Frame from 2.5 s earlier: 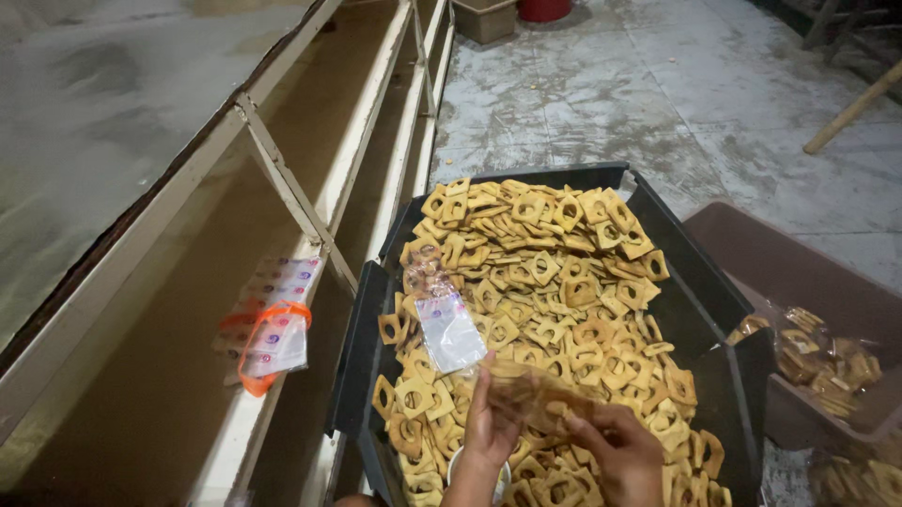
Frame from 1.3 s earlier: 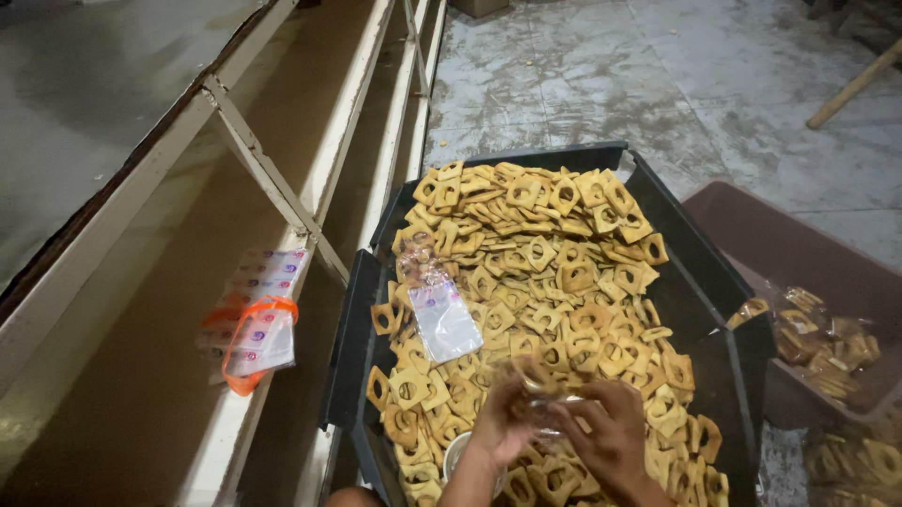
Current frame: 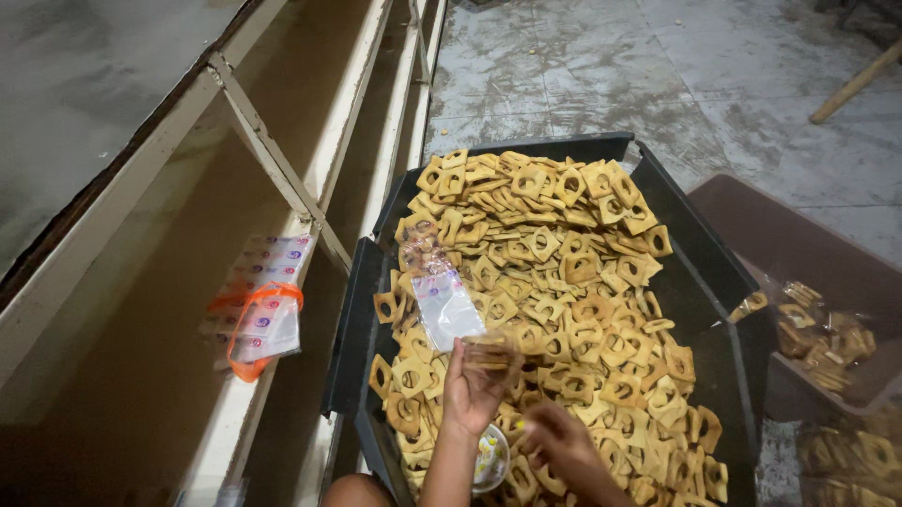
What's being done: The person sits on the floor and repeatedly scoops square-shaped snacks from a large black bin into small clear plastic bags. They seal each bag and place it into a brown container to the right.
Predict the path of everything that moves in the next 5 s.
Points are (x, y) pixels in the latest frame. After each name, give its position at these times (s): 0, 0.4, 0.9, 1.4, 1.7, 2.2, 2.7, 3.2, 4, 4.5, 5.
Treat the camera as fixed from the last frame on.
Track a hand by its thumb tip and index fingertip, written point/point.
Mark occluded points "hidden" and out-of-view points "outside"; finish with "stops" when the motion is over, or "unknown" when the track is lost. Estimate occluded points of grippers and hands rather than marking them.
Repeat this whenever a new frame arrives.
clear plastic snack bag: (493, 361) (515, 367) (529, 375) (540, 386) (576, 399) outside hidden hidden hidden hidden hidden
clear plastic snack bag: hidden hidden hidden hidden hidden hidden hidden (447, 300) (445, 306) (562, 397) (487, 372)
small white and yellow sachet: (523, 424) (551, 377) (536, 371) hidden hidden hidden hidden hidden hidden hidden hidden
left hand: (455, 338)/(486, 341) (478, 349)/(502, 338) (504, 365)/(517, 342) (511, 369)/(528, 350) (530, 374)/(553, 376) (519, 368)/(513, 358) (522, 367)/(517, 357) (454, 324)/(452, 318) (455, 327)/(457, 329) (573, 441)/(564, 415) (496, 389)/(500, 380)
right hand: (527, 428)/(523, 428) (564, 391)/(567, 373) (546, 396)/(549, 370) (547, 433)/(540, 385) (623, 411)/(606, 399) (837, 446)/(846, 441) (865, 377)/(851, 379) (782, 399)/(775, 393) (591, 473)/(585, 468) (590, 427)/(581, 411) (664, 368)/(672, 367)

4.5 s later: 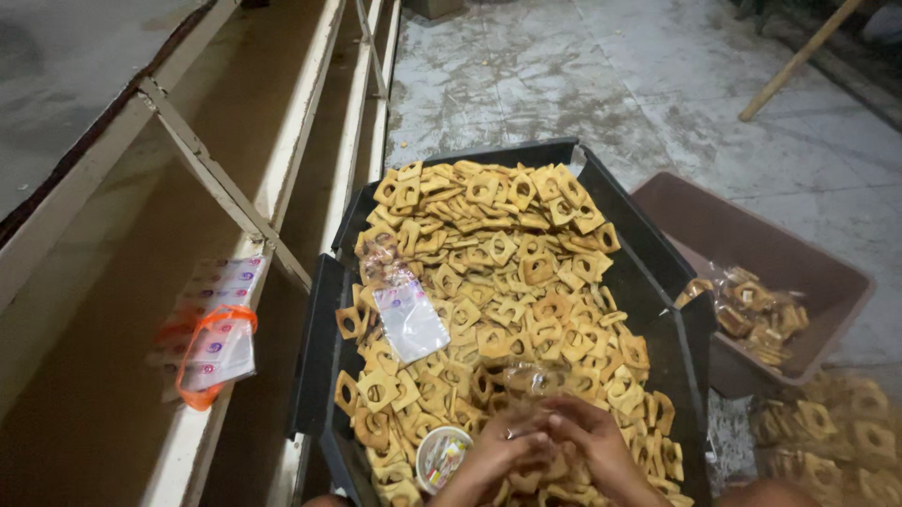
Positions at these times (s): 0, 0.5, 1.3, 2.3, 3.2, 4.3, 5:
clear plastic snack bag: (527, 394) (455, 377) (454, 371) (458, 371) (460, 373) (459, 373) (487, 386)
stack of square snacks: hidden hidden (589, 378) (575, 387) (564, 372) (553, 383) (523, 426)
left hand: (539, 436)/(530, 411) (465, 393)/(469, 383) (461, 389)/(465, 385) (467, 389)/(470, 386) (470, 389)/(474, 384) (473, 387)/(477, 378) (487, 392)/(495, 387)
right hand: (554, 420)/(546, 406) (624, 358)/(632, 356) (587, 379)/(595, 372) (572, 389)/(583, 368) (565, 378)/(574, 373) (546, 403)/(564, 363) (538, 453)/(532, 412)

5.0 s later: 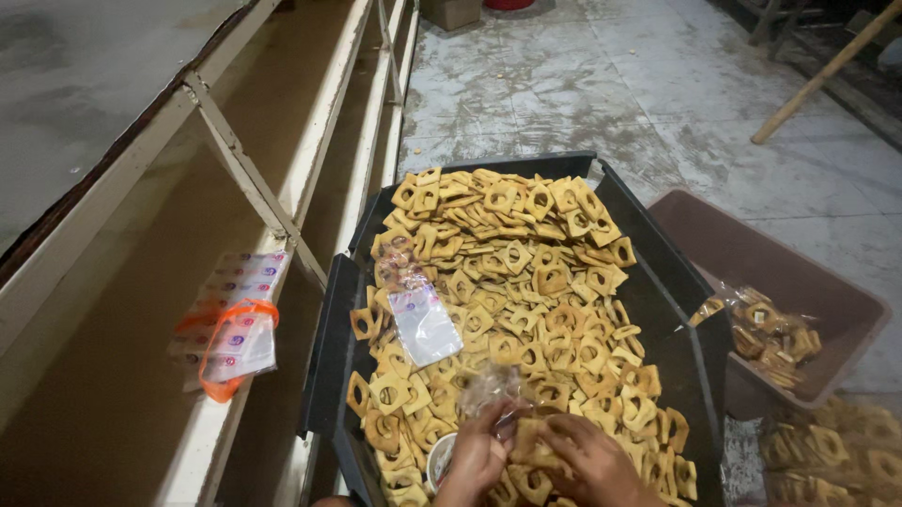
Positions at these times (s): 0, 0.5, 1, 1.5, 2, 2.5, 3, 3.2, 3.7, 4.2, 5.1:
clear plastic snack bag: (496, 397) (515, 400) (517, 404) (530, 395) (535, 401) (551, 398) (545, 357) (547, 359) (544, 354) (536, 358) (543, 366)
stack of square snacks: (534, 439) (529, 400) hidden hidden hidden hidden hidden hidden hidden hidden hidden
left hand: (497, 403)/(505, 398) (528, 415)/(514, 389) (528, 420)/(538, 423) (499, 376)/(530, 359) (506, 384)/(539, 377) (540, 412)/(547, 363) (531, 348)/(540, 322) (521, 353)/(532, 326) (522, 359)/(542, 341) (521, 355)/(540, 354) (534, 369)/(536, 344)
right hand: (548, 468)/(545, 426) (538, 443)/(542, 405) (543, 435)/(530, 411) (568, 429)/(556, 402) (552, 420)/(547, 400) (577, 424)/(573, 411) (554, 366)/(568, 351) (555, 372)/(563, 357) (539, 380)/(537, 368) (533, 380)/(548, 334) (550, 397)/(555, 363)

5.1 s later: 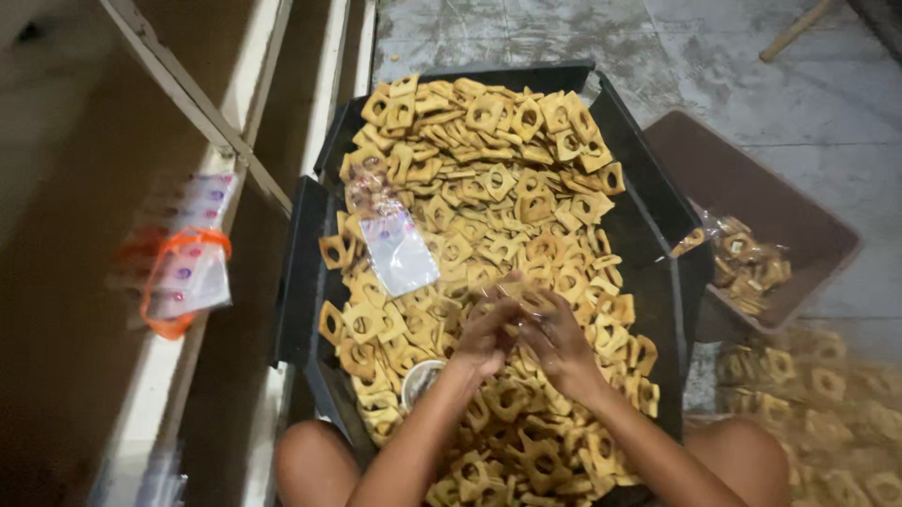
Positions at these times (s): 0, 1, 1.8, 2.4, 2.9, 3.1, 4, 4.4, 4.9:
clear plastic snack bag: (521, 300) (488, 308) (496, 314) (489, 307) (476, 297) (474, 299) (469, 293) (464, 296) (471, 299)
stack of square snacks: hidden hidden hidden hidden hidden hidden (562, 324) (567, 300) (572, 295)
left hand: (511, 302)/(515, 277) (453, 288)/(482, 272) (478, 297)/(496, 280) (461, 298)/(478, 280) (443, 286)/(455, 270) (439, 283)/(446, 262) (433, 284)/(446, 265) (429, 281)/(446, 259) (431, 288)/(454, 271)
right hand: (525, 330)/(534, 297) (574, 363)/(568, 338) (519, 338)/(510, 317) (530, 324)/(536, 326) (682, 296)/(675, 258) (665, 334)/(651, 313) (560, 324)/(561, 317) (560, 302)/(567, 301) (593, 290)/(592, 289)

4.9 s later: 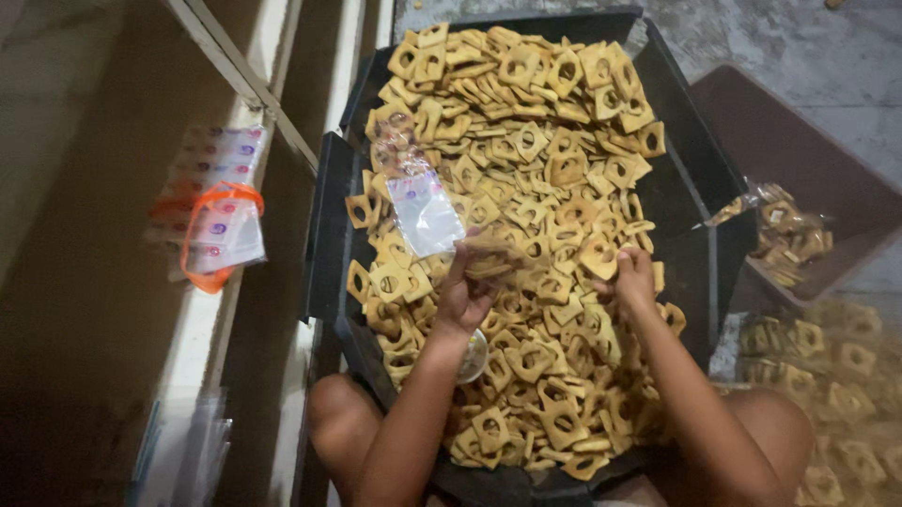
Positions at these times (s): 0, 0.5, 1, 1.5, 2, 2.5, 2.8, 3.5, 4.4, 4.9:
clear plastic snack bag: (496, 261) (507, 265) (507, 262) (512, 268) (513, 266) (514, 264) (520, 274) (512, 272) (482, 252) (503, 261)
stack of square snacks: (600, 259) (583, 298) (556, 280) (545, 278) (547, 312) (534, 280) (535, 285) hidden hidden hidden
left hand: (455, 249)/(479, 231) (472, 251)/(491, 231) (469, 251)/(485, 230) (478, 253)/(503, 255) (476, 243)/(507, 245) (486, 247)/(510, 237) (501, 259)/(524, 255) (486, 250)/(513, 233) (441, 229)/(462, 219) (461, 235)/(489, 235)
right hand: (623, 255)/(621, 253) (602, 292)/(594, 284) (573, 297)/(579, 290) (552, 291)/(565, 280) (566, 331)/(575, 315) (545, 297)/(552, 287) (546, 294)/(551, 286) (520, 324)/(533, 285) (466, 331)/(467, 322) (559, 298)/(556, 291)

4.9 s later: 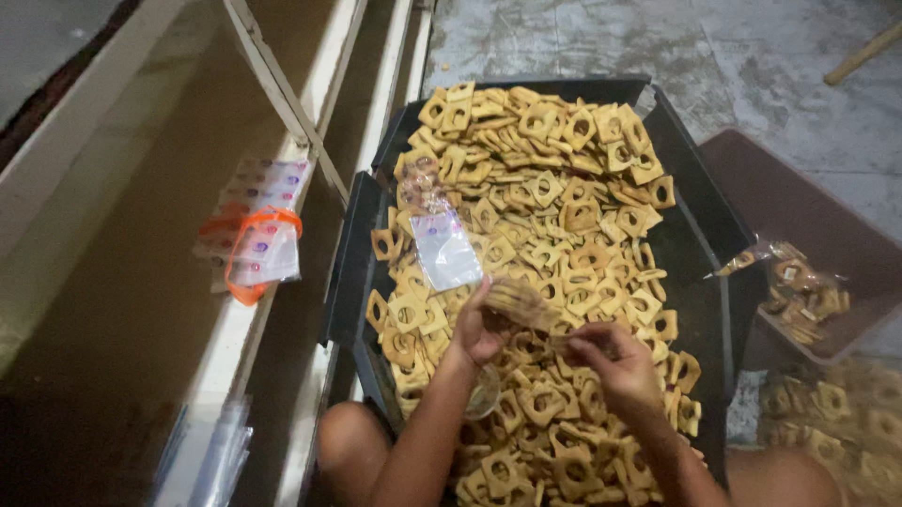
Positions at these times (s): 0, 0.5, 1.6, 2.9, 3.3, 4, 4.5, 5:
clear plastic snack bag: (521, 306) (524, 311) (561, 335) hidden hidden hidden hidden hidden
clear plastic snack bag: hidden hidden hidden (443, 246) (574, 325) (512, 293) (511, 310) (498, 322)
stack of square snacks: hidden hidden hidden hidden hidden (596, 262) (637, 305) (633, 325)
left hand: (482, 279)/(508, 280) (499, 285)/(524, 290) (533, 301)/(577, 335) (460, 266)/(458, 264) (591, 331)/(586, 329) (515, 297)/(527, 304) (503, 293)/(510, 288) (502, 314)/(507, 307)
right hand: (577, 342)/(573, 335) (553, 332)/(556, 329) (568, 339)/(565, 333) (854, 279)/(852, 278) (594, 304)/(579, 304) (614, 278)/(593, 255) (624, 314)/(630, 303) (625, 348)/(632, 337)

